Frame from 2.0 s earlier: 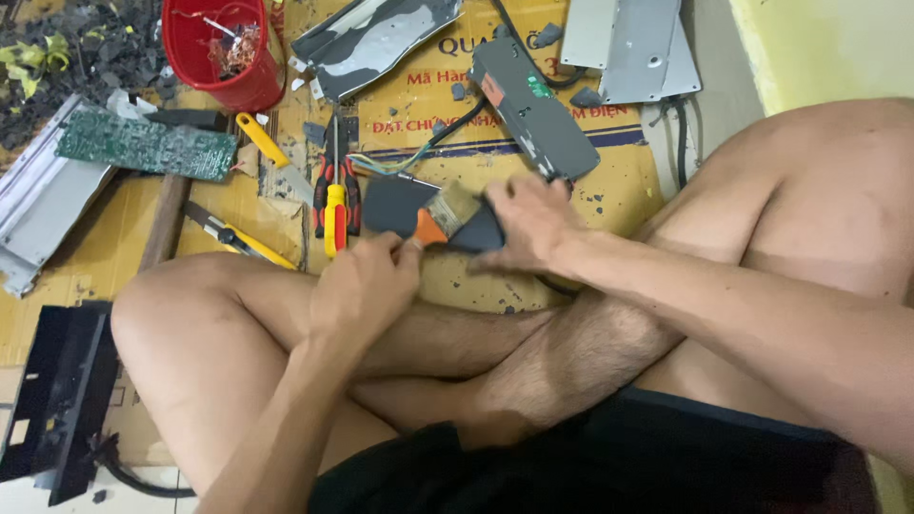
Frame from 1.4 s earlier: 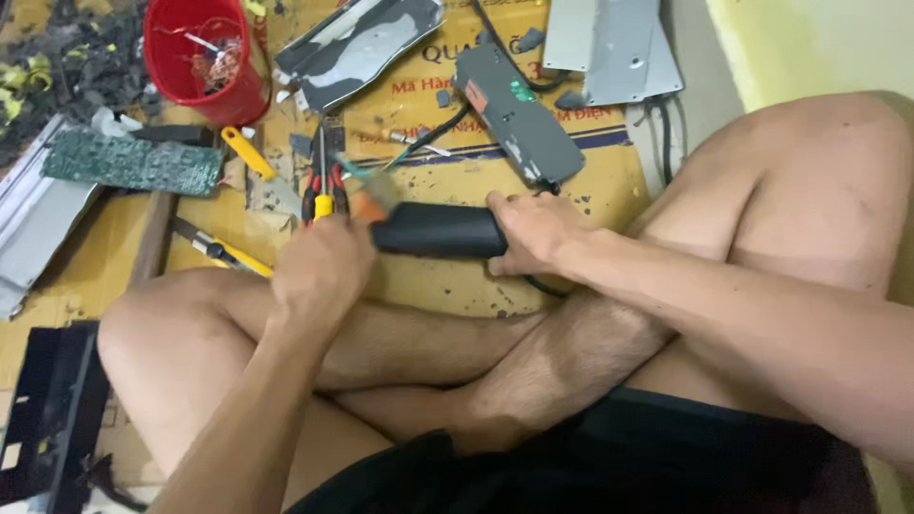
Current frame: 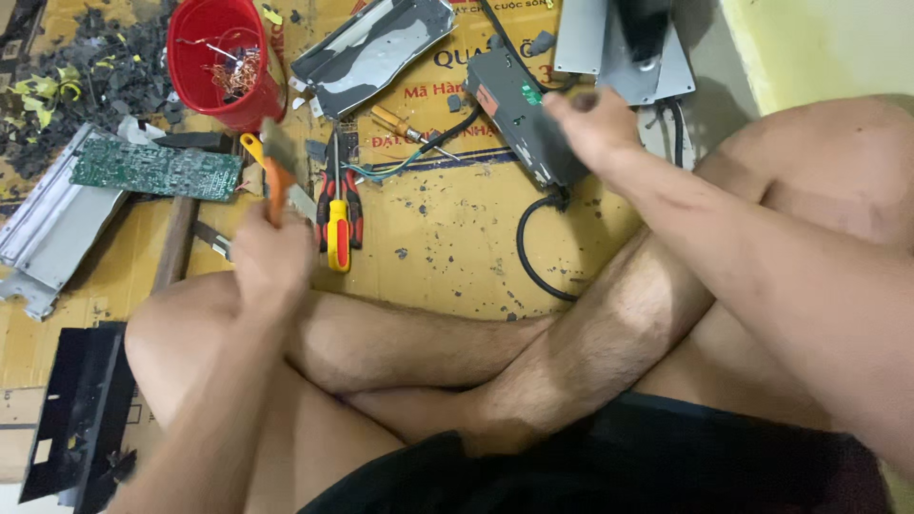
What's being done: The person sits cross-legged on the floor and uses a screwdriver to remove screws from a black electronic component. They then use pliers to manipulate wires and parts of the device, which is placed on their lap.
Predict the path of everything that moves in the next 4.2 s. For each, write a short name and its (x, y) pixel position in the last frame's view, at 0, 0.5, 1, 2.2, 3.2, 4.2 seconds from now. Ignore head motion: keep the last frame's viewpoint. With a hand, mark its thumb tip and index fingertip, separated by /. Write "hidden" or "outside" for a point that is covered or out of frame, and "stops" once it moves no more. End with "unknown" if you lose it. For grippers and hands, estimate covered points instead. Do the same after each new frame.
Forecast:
orange-handled paintbrush: (276, 168) (294, 171) (289, 175) stops
grey power module with cables: (523, 117) (500, 115) (481, 177) (515, 188) (515, 181) (549, 188)
small amber-handled screwdriver: (408, 131) (408, 131) (408, 131) (408, 131) hidden (386, 107)
left hand: (284, 220)/(288, 213) (350, 226)/(336, 220) (349, 226)/(331, 217) (474, 247)/(473, 199) (363, 213)/(338, 202) (392, 182)/(403, 153)
right hand: (545, 97)/(574, 100) (505, 151)/(548, 143) (515, 194)/(524, 191) (537, 211)/(521, 161) (444, 184)/(458, 169) (452, 226)/(468, 200)

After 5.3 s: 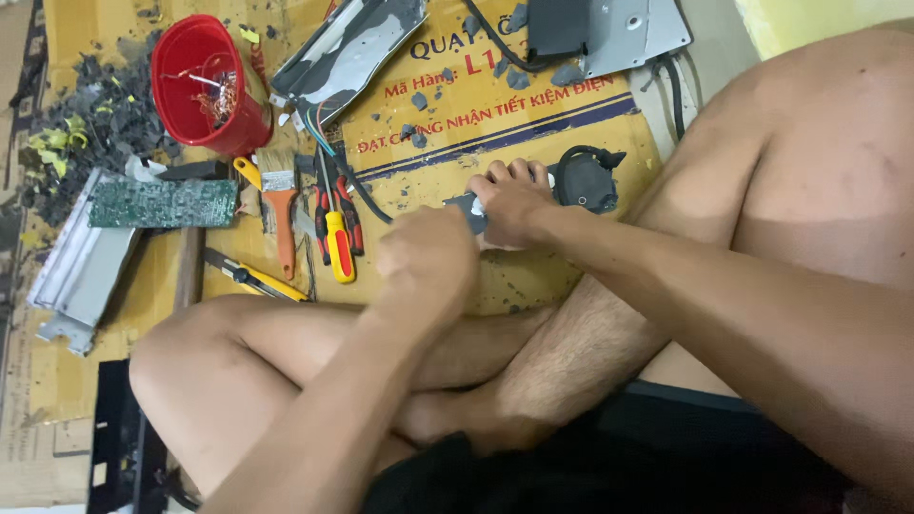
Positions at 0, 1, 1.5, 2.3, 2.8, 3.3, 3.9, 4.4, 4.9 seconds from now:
grey power module with cables: (534, 197) (524, 204) (526, 203) (528, 199) (526, 197) (521, 205) (512, 214) (524, 203) (526, 202)
small amber-handled screwdriver: hidden hidden hidden hidden hidden hidden (404, 227) (422, 220) hidden
left hand: (436, 249)/(444, 249) (426, 253)/(444, 245) (422, 239)/(432, 238) (452, 252)/(455, 242) (441, 238)/(449, 239) (417, 227)/(428, 232) (393, 244)/(397, 237) (403, 223)/(418, 228) (409, 207)/(403, 214)
right hand: (471, 244)/(478, 199) (464, 255)/(473, 196) (461, 255)/(471, 195) (458, 244)/(475, 193) (455, 248)/(471, 193) (453, 253)/(461, 193) (430, 190)/(445, 203) (456, 249)/(457, 189) (457, 247)/(452, 190)

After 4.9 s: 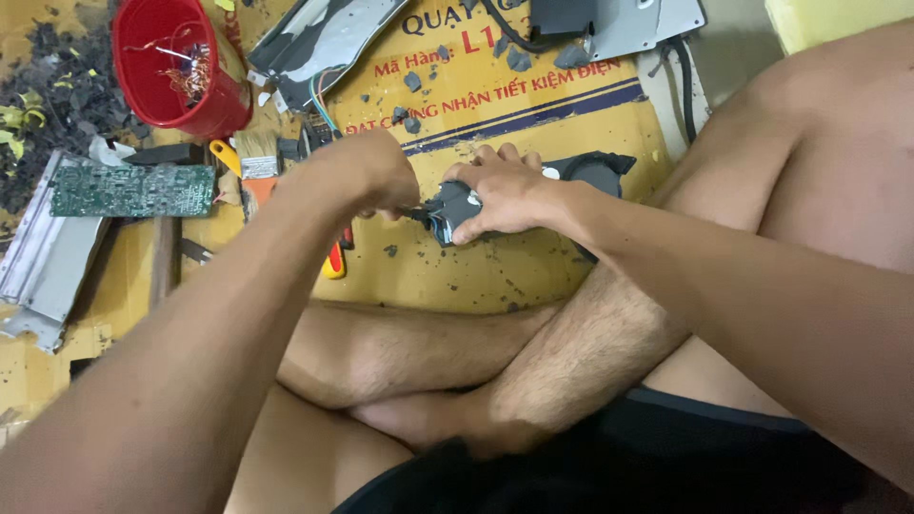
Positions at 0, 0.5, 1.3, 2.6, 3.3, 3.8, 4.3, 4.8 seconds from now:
grey power module with cables: (526, 194) (529, 187) (524, 197) (525, 213) (523, 209) (524, 211) (523, 208) (582, 74)
left hand: (402, 200)/(396, 208) (419, 181)/(423, 195) (422, 236)/(435, 231) (433, 262)/(438, 249) (457, 266)/(457, 266) (435, 250)/(445, 245) (382, 239)/(383, 217) (419, 252)/(423, 245)
right hand: (453, 242)/(447, 179) (450, 240)/(449, 183) (449, 242)/(448, 182) (459, 243)/(450, 178) (455, 234)/(451, 181) (457, 238)/(454, 175) (470, 233)/(481, 170) (546, 53)/(614, 20)

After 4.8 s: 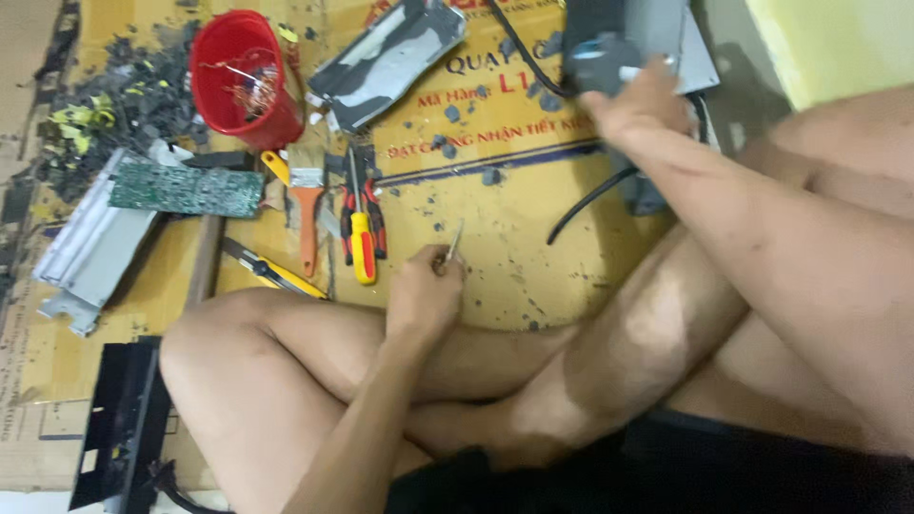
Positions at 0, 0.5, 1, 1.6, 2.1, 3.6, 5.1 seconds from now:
orange-handled paintbrush: (307, 197) (307, 197) (307, 197) (307, 197) (304, 176) (349, 82) (322, 140)
grey power module with cables: (617, 114) (705, 147) stops
small amber-handled screwdriver: (450, 251) hidden hidden (510, 256) (486, 272) stops
grey metal housing tray: (386, 63) (404, 45) (444, 64) (647, 40) (624, 63) (562, 131) (564, 136)
left hand: (456, 259)/(458, 256) (370, 145)/(372, 124) (389, 136)/(392, 135) (502, 276)/(498, 264) (303, 202)/(287, 214) (339, 118)/(332, 118) (366, 177)/(320, 177)
right hand: (583, 96)/(645, 73) (525, 188)/(542, 189) (530, 137)/(544, 157) (661, 75)/(666, 67) (639, 91)/(636, 86) (584, 144)/(573, 142) (567, 172)/(559, 168)

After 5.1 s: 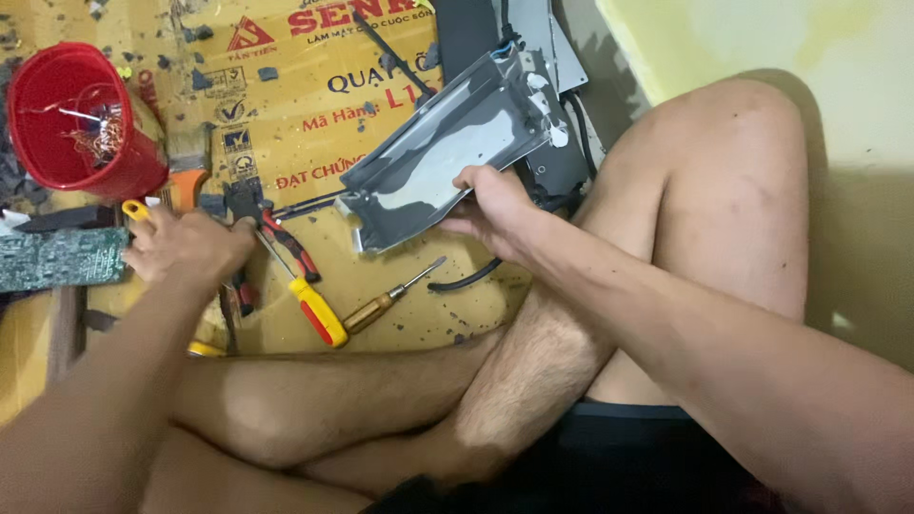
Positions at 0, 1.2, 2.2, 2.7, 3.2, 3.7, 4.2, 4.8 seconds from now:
small amber-handled screwdriver: (390, 297) (390, 297) (390, 297) (390, 297) (390, 297) (390, 297) (356, 310) (346, 301)
grey metal housing tray: (446, 153) (449, 127) (425, 135) (456, 126) (467, 131) (431, 170) (420, 195) (435, 197)
red and black pliers: (257, 236) (304, 245) (330, 253) (351, 253) (335, 261) (238, 271) stops
left hand: (249, 218)/(194, 224) (302, 289)/(290, 259) (333, 285)/(313, 287) (351, 273)/(329, 287) (348, 283)/(326, 294) (285, 283)/(290, 290) (330, 320)/(318, 307) (338, 324)/(348, 307)
right hand: (458, 186)/(450, 182) (457, 160)/(476, 158) (451, 124)/(470, 143) (492, 96)/(518, 134) (498, 129)/(486, 130) (431, 169)/(441, 182) (374, 223)/(407, 200) (376, 292)/(358, 191)

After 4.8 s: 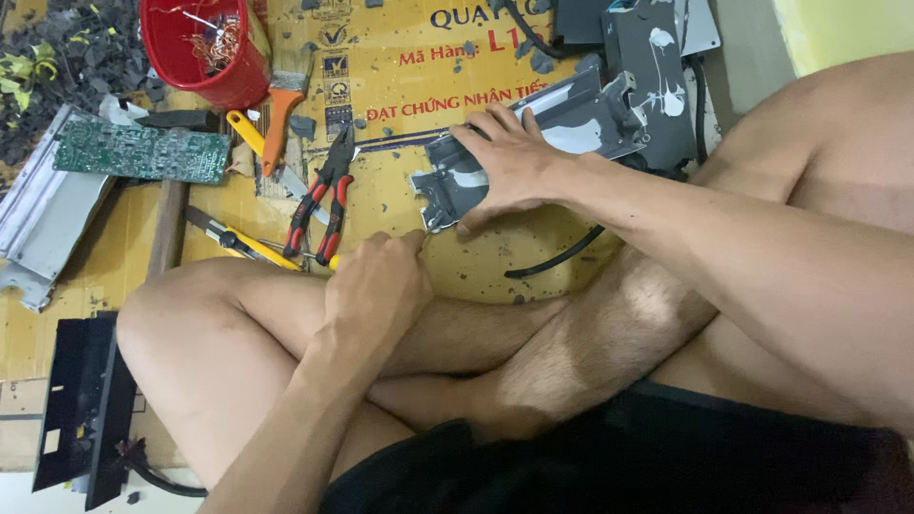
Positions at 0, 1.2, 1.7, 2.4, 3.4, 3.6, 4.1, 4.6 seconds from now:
left hand: (412, 257)/(421, 243) (430, 217)/(440, 214) (419, 216)/(434, 215) (427, 229)/(444, 223) (424, 260)/(434, 253) (419, 258)/(432, 274) (413, 262)/(431, 254) (428, 246)/(441, 250)
right hand: (452, 234)/(450, 130) (467, 202)/(450, 135) (472, 231)/(450, 136) (449, 243)/(447, 131) (441, 200)/(445, 197) (435, 192)/(444, 101) (461, 242)/(448, 130) (448, 242)/(445, 133)

